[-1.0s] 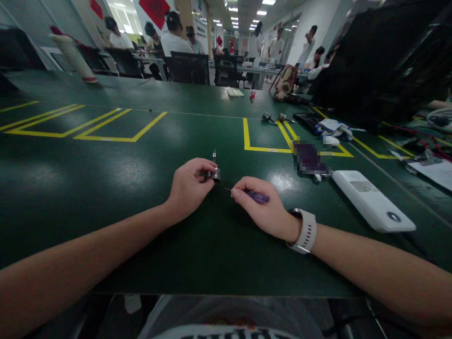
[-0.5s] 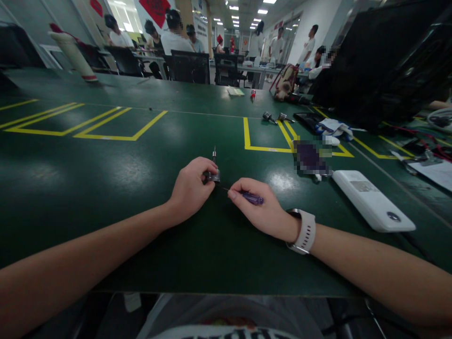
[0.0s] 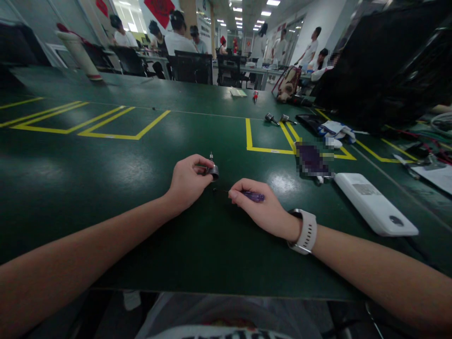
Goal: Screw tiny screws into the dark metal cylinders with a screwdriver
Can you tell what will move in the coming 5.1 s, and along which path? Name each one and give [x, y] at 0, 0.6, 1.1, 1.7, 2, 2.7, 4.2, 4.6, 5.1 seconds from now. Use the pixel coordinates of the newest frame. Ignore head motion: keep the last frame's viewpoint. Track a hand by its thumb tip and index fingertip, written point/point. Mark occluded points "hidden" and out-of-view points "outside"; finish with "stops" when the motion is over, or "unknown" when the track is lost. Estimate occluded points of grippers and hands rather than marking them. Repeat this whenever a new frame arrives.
purple-handled screwdriver: [249, 196] [258, 191] [250, 198] [245, 210] [245, 211] [256, 175] [235, 155] [236, 153] [232, 152]
dark metal cylinder with shaft: [213, 171] [215, 170] [219, 174] [219, 178] [219, 177] [209, 166] [202, 155] stops
left hand: [215, 176]/[214, 167] [217, 172]/[216, 162] [221, 174]/[223, 165] [221, 176]/[225, 169] [221, 176]/[225, 169] [219, 177]/[222, 161] [215, 157]/[207, 158] stops
right hand: [230, 194]/[230, 202] [238, 189]/[242, 204] [236, 193]/[234, 202] [232, 201]/[229, 209] [232, 202]/[229, 210] [243, 173]/[240, 176] [221, 153]/[218, 158] [223, 150]/[220, 152] [224, 149]/[221, 151]

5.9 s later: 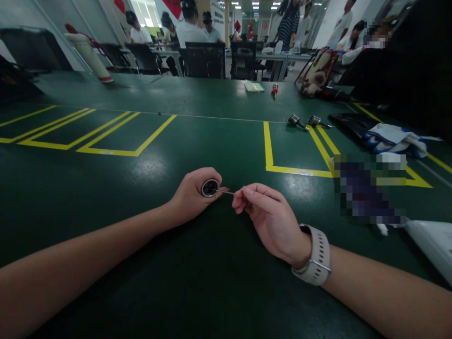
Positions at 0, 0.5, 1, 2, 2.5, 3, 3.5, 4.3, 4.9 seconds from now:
purple-handled screwdriver: [250, 197] [253, 201] [252, 199] [252, 200] [267, 201] [268, 205] [254, 210] [252, 199] [253, 200]
right hand: [243, 190]/[239, 198] [240, 197]/[240, 202] [243, 193]/[242, 199] [247, 193]/[248, 200] [251, 193]/[251, 202] [251, 195]/[251, 208] [233, 206]/[232, 214] [243, 193]/[242, 201] [242, 194]/[241, 203]

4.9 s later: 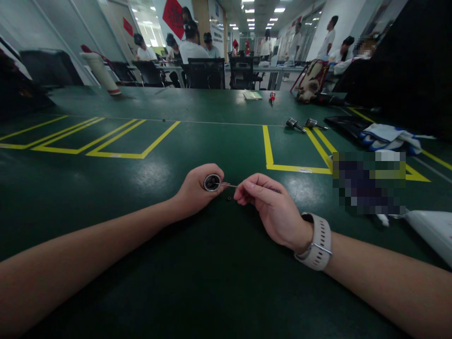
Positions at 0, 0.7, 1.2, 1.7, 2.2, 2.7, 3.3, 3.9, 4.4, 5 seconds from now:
purple-handled screwdriver: [254, 188] [252, 188] [252, 189] [253, 192] [257, 193] [264, 193] [257, 193] [258, 195] [259, 194] [255, 189]
right hand: [244, 184]/[243, 192] [244, 185]/[243, 191] [244, 182]/[245, 190] [249, 184]/[250, 194] [241, 187]/[240, 197] [249, 185]/[251, 197] [240, 189]/[238, 198] [239, 191]/[239, 202] [243, 187]/[241, 197] [248, 183]/[247, 193]

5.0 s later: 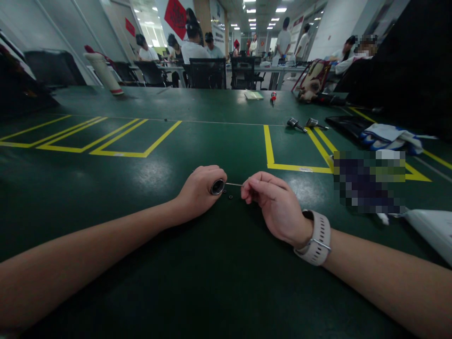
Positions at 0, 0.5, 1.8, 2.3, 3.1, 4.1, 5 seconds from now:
purple-handled screwdriver: [256, 187] [254, 189] [255, 188] [256, 189] [264, 190] [270, 179] [270, 176]
dark metal cylinder with shaft: [218, 186] [217, 188] [216, 187] [218, 188] [216, 186] [208, 186] hidden
left hand: [219, 186]/[220, 190] [218, 187]/[220, 191] [221, 186]/[221, 190] [217, 186]/[219, 191] [216, 185]/[219, 187] [245, 212]/[241, 194] [196, 160]/[193, 163]
right hand: [249, 181]/[248, 191] [247, 182]/[248, 192] [250, 180]/[251, 190] [243, 183]/[244, 193] [248, 185]/[251, 198] [258, 170]/[259, 180] [260, 168]/[261, 178]

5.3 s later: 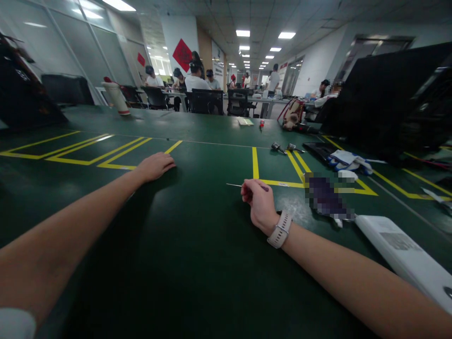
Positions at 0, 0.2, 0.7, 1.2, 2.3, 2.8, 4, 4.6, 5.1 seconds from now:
purple-handled screwdriver: [251, 186] [252, 186] [251, 187] [263, 164] [266, 146] [232, 182] [252, 206] [246, 203] [244, 203]
dark metal cylinder with shaft: [275, 147] [275, 147] [275, 147] [275, 147] hidden [223, 191] [218, 196] stops
left hand: [178, 167]/[173, 170] [178, 166]/[175, 168] [215, 205]/[219, 201] [251, 269]/[267, 233] [246, 263]/[263, 231] [231, 203]/[223, 181] [230, 201]/[221, 201] [229, 201]/[221, 202] [226, 198]/[219, 200]
right hand: [244, 181]/[245, 189] [244, 181]/[244, 188] [244, 181]/[243, 189] [258, 157]/[257, 161] [259, 155]/[258, 149] [217, 191]/[222, 183] [238, 199]/[235, 210] [243, 193]/[240, 202] [241, 195]/[237, 204]

